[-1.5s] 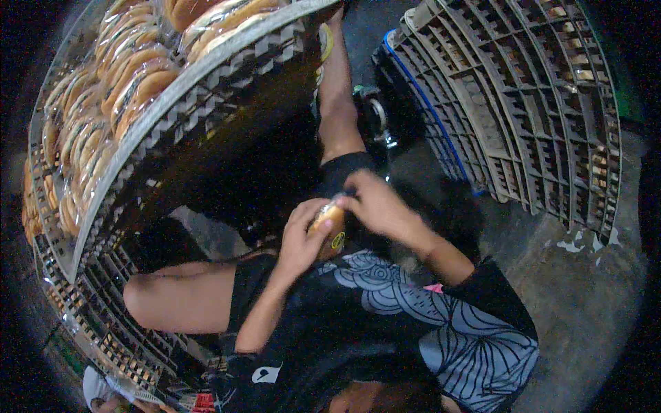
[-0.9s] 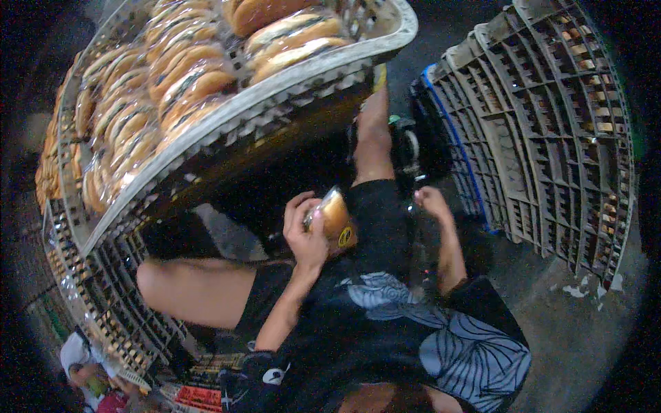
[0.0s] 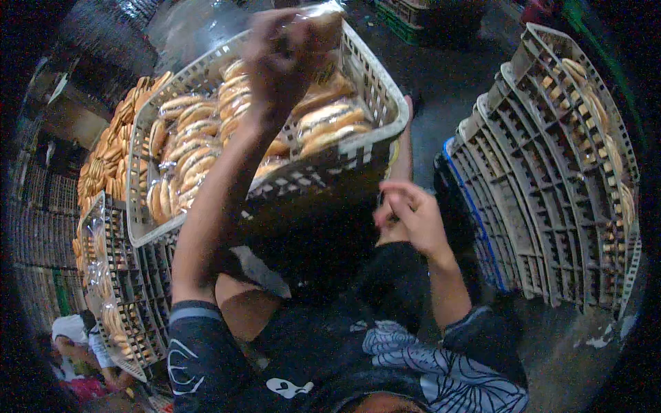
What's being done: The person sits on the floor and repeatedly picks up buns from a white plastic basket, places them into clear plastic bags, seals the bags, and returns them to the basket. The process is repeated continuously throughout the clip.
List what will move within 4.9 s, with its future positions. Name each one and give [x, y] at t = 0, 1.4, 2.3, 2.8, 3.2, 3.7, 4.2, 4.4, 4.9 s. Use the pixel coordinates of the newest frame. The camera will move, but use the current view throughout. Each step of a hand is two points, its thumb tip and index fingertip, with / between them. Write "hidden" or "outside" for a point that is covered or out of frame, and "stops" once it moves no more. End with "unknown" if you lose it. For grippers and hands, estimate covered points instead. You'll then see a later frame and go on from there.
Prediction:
bagged bun with yellow sticker: [313, 36] [311, 101] stops
bagged bun with yellow sticker: hidden [345, 296] [356, 309] [357, 313] [366, 299] [360, 258] [319, 211] [261, 73] [284, 81]
triangular bagged bun with yellow sticker: hidden [302, 80] [302, 80] [302, 80] [302, 80] [302, 80] [302, 80] [302, 75] [302, 63]
left hand: [306, 37]/[295, 31] [322, 294]/[337, 254] [338, 285]/[326, 270] [354, 287]/[358, 290] [354, 278]/[356, 277] [347, 252]/[347, 250] [288, 205]/[287, 191] [245, 64]/[229, 57] [318, 74]/[318, 77]
right hand: [388, 197]/[381, 194] [369, 270]/[363, 276] [336, 272]/[340, 267] [366, 296]/[366, 286] [433, 229]/[439, 230] [383, 253]/[374, 252] [325, 226]/[329, 205] [360, 103]/[363, 84] [314, 50]/[313, 37]

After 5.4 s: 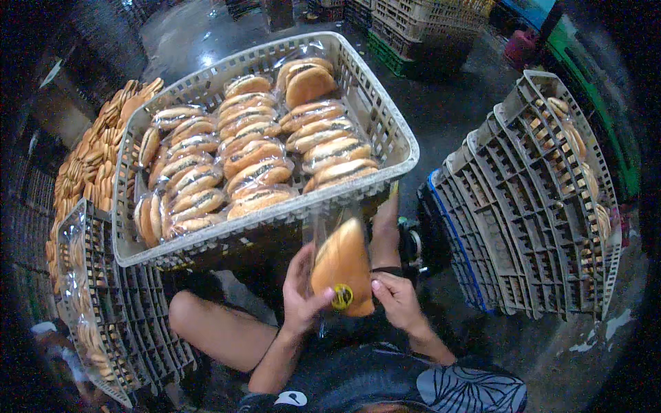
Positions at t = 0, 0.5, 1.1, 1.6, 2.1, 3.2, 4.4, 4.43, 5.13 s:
triangular bagged bun with yellow sticker: [343, 271] [355, 322] [340, 328] [349, 340] [361, 330] [341, 238] [307, 95] stops
squarish bagged bun with yellow sticker: [310, 86] [310, 86] [310, 86] [310, 86] [310, 86] [310, 86] [258, 44] [251, 57] [359, 291]
bagged bun with dark filling: [302, 70] [302, 70] [302, 70] [302, 70] [302, 70] [302, 70] [257, 28] [255, 39] [234, 142]
left hand: [337, 293]/[316, 246] [337, 321]/[341, 278] [327, 302]/[325, 298] [343, 325]/[341, 323] [363, 320]/[357, 311] [328, 239]/[325, 229] [253, 54]/[237, 37] [248, 69]/[231, 51] [325, 313]/[299, 269]
right hand: [377, 282]/[370, 278] [378, 288]/[371, 301] [335, 298]/[331, 295] [351, 325]/[348, 320] [414, 250]/[425, 249] [343, 223]/[337, 206] [363, 127]/[340, 137] [373, 125]/[333, 142] [377, 280]/[376, 286]

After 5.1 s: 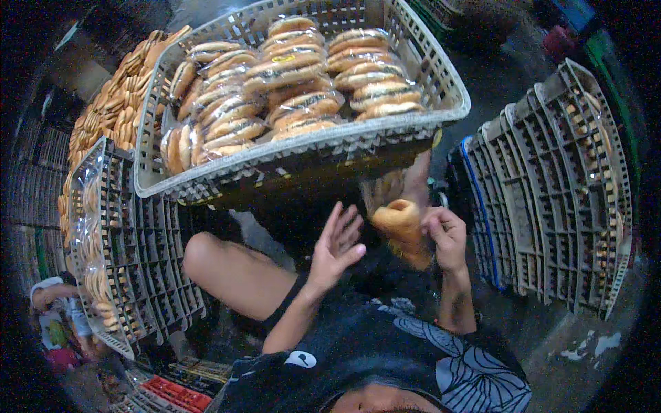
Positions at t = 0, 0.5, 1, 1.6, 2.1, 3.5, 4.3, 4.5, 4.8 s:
squarish bagged bun with yellow sticker: [403, 231] [368, 261] [380, 269] [373, 297] [388, 266] [418, 41] [359, 24] [359, 24] hidden
bagged bun with dark filling: [286, 70] [286, 70] [286, 70] [286, 70] [286, 70] [293, 72] [370, 149] [360, 227] [397, 240]
left hand: [367, 251]/[341, 203] [359, 236]/[355, 212] [374, 246]/[364, 228] [377, 269]/[378, 273] [378, 244]/[377, 243] [317, 80]/[304, 34] [318, 176]/[269, 110] [376, 261]/[347, 198] [371, 267]/[360, 219]
right hand: [423, 222]/[419, 230] [383, 230]/[376, 223] [379, 236]/[378, 232] [387, 281]/[387, 271] [442, 231]/[443, 236] [433, 50]/[429, 3] [401, 192]/[385, 147] [394, 243]/[396, 216] [426, 254]/[417, 260]

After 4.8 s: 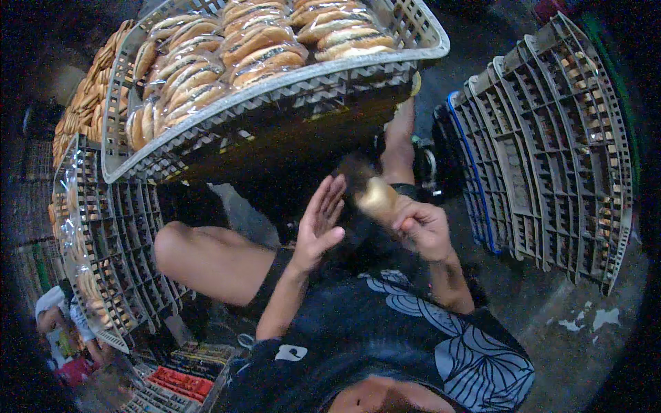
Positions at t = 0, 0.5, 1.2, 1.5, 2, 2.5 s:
bagged bun with dark filling: [378, 200] [350, 232] [360, 249] [358, 259] [355, 237] [357, 210]
left hand: [346, 232]/[333, 179] [358, 234]/[348, 205] [355, 228]/[353, 221] [363, 226]/[366, 230] [344, 209]/[348, 211] [366, 206]/[359, 196]
right hand: [408, 215]/[399, 222] [366, 209]/[361, 195] [369, 227]/[367, 224] [374, 245]/[374, 232] [433, 205]/[438, 207] [367, 194]/[361, 185]

